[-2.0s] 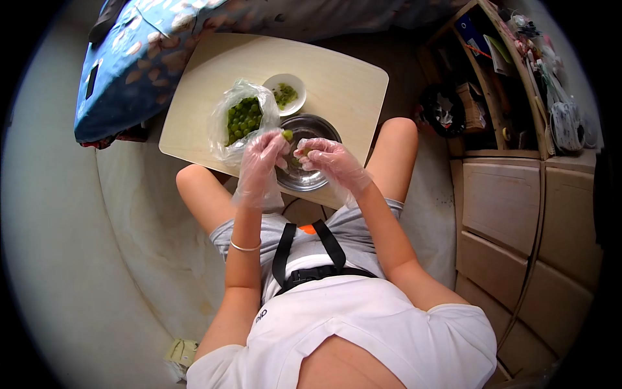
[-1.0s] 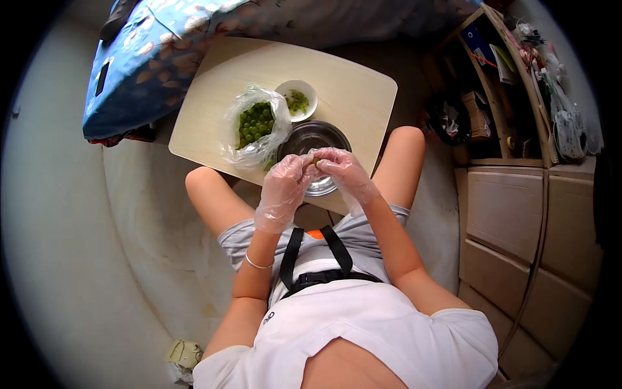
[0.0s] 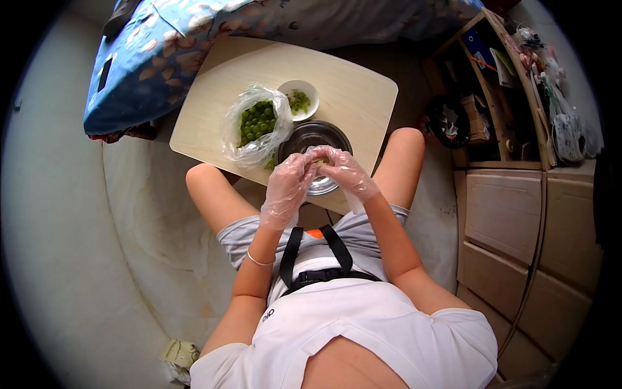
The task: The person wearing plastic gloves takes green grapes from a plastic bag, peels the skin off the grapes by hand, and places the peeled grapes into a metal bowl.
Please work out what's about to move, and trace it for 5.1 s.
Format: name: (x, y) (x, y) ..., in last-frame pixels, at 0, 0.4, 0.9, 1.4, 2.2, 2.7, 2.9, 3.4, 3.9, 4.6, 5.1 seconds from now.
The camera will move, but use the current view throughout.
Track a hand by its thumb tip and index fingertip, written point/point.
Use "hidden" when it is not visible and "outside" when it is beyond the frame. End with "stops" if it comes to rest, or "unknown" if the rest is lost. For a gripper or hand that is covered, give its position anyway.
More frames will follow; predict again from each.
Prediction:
left hand: (315, 168)/(316, 158) (314, 168)/(315, 157) (309, 167)/(313, 163) (309, 171)/(313, 175) (306, 166)/(310, 172) (307, 168)/(311, 176) (307, 168)/(307, 180) (307, 169)/(309, 178) (305, 169)/(309, 178) (306, 169)/(310, 171) (310, 175)/(310, 181)
right hand: (316, 168)/(307, 155) (320, 171)/(303, 157) (314, 166)/(306, 154) (315, 164)/(309, 163) (313, 165)/(307, 164) (316, 167)/(309, 167) (317, 168)/(309, 166) (314, 170)/(308, 169) (313, 171)/(309, 167) (312, 167)/(308, 158) (312, 176)/(311, 171)

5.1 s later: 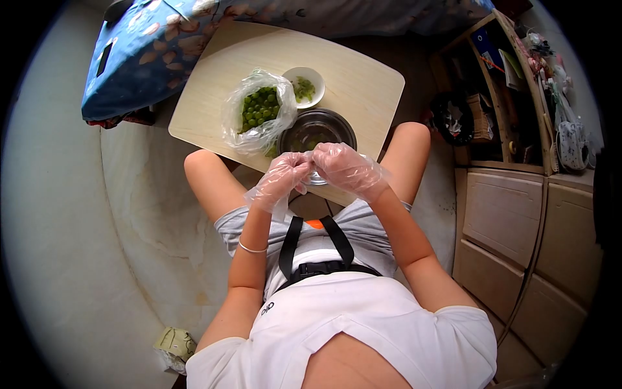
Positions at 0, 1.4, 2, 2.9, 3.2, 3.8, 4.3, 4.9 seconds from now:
green grape: hidden hidden hidden hidden hidden (300, 142) (311, 145) (309, 151)
left hand: (314, 164)/(313, 170) (306, 152)/(307, 147) (279, 143)/(281, 144) (274, 100)/(268, 98) (277, 100)/(268, 99) (298, 146)/(302, 150) (303, 155)/(309, 148) (303, 158)/(309, 151)
right hand: (316, 166)/(315, 161) (343, 143)/(335, 137) (307, 85)/(304, 83) (326, 146)/(326, 149) (319, 156)/(320, 158) (307, 150)/(295, 134) (315, 153)/(313, 139) (315, 156)/(310, 147)

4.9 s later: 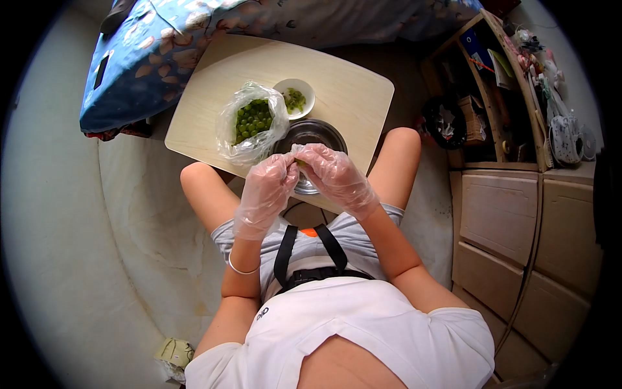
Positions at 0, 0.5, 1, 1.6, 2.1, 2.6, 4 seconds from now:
green grape: (298, 161) (300, 163) (303, 159) (320, 162) (324, 160) (320, 155) (312, 170)
left hand: (293, 168)/(299, 161) (296, 171)/(298, 162) (289, 163)/(295, 161) (289, 100)/(290, 96) (293, 93)/(292, 90) (310, 133)/(312, 129) (304, 169)/(308, 164)
right hand: (304, 166)/(299, 157) (305, 169)/(300, 157) (308, 166)/(302, 151) (327, 162)/(318, 153) (328, 161)/(320, 155) (330, 153)/(324, 146) (314, 171)/(316, 166)

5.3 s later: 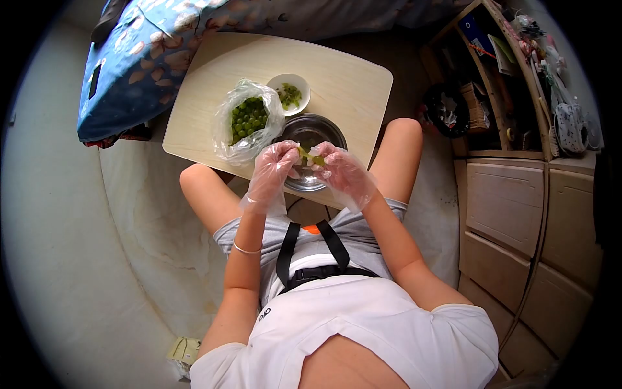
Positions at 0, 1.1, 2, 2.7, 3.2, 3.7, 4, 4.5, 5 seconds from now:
green grape: (318, 160) (318, 162) (305, 156) (302, 158) (299, 157) (302, 154) (311, 155) (314, 163) (300, 165)
left hand: (296, 151)/(300, 149) (286, 82)/(283, 80) (296, 161)/(298, 155) (292, 158)/(297, 161) (296, 161)/(297, 157) (290, 157)/(292, 153) (282, 148)/(285, 144) (284, 84)/(279, 81) (291, 169)/(294, 161)
right hand: (328, 160)/(321, 153) (324, 162)/(317, 153) (303, 162)/(304, 151) (309, 162)/(303, 151) (304, 160)/(301, 151) (310, 159)/(309, 150) (311, 161)/(305, 150) (319, 165)/(311, 157) (307, 164)/(299, 160)

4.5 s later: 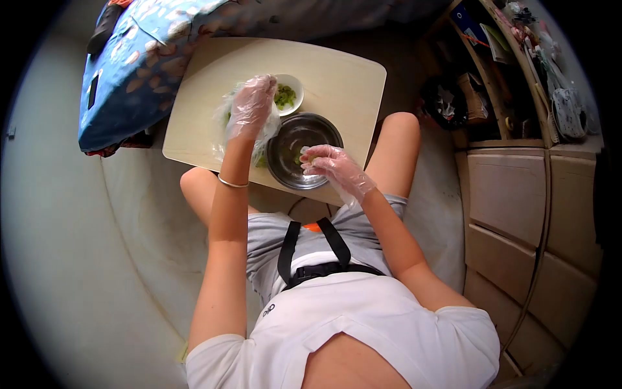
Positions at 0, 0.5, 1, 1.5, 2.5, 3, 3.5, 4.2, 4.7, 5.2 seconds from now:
green grape: (310, 160) (296, 163) (293, 164) (294, 162) (293, 161) (295, 163) (296, 164) (298, 163) (297, 160) hidden
left hand: (276, 84)/(271, 82) (286, 167)/(288, 159) (291, 171)/(289, 164) (290, 168)/(289, 161) (288, 165)/(294, 165) (293, 163)/(298, 164) (295, 172)/(299, 167) (294, 166)/(299, 163) (291, 162)/(295, 158) (264, 158)/(267, 155)
right hand: (315, 161)/(307, 155) (302, 161)/(295, 158) (298, 162)/(293, 160) (299, 166)/(295, 160) (300, 163)/(296, 155) (297, 166)/(286, 158) (300, 163)/(296, 157) (307, 156)/(303, 153) (308, 150)/(303, 148) (301, 104)/(295, 101)

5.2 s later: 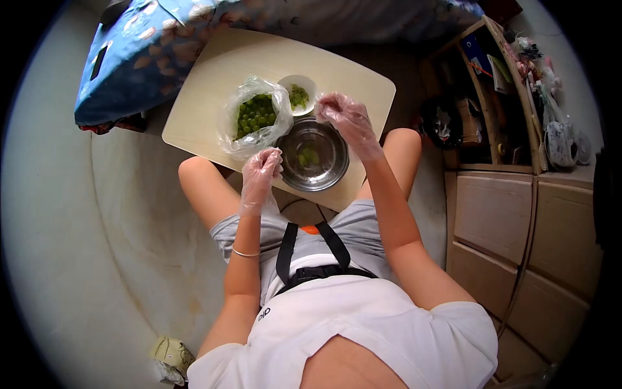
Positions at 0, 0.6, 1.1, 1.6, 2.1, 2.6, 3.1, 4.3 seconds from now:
green grape: hidden hidden hidden hidden (305, 167) (312, 162) (312, 155) (312, 161)
left hand: (276, 154)/(279, 152) (266, 143)/(268, 141) (263, 108)/(260, 109) (264, 108)/(260, 107) (301, 169)/(305, 159) (306, 167)/(313, 158) (304, 158)/(312, 151) (306, 168)/(308, 160)
right hand: (326, 106)/(320, 102) (313, 98)/(312, 96) (322, 161)/(317, 162) (319, 164)/(315, 162) (312, 174)/(301, 157) (316, 169)/(313, 153) (313, 163)/(310, 151) (318, 169)/(314, 153)

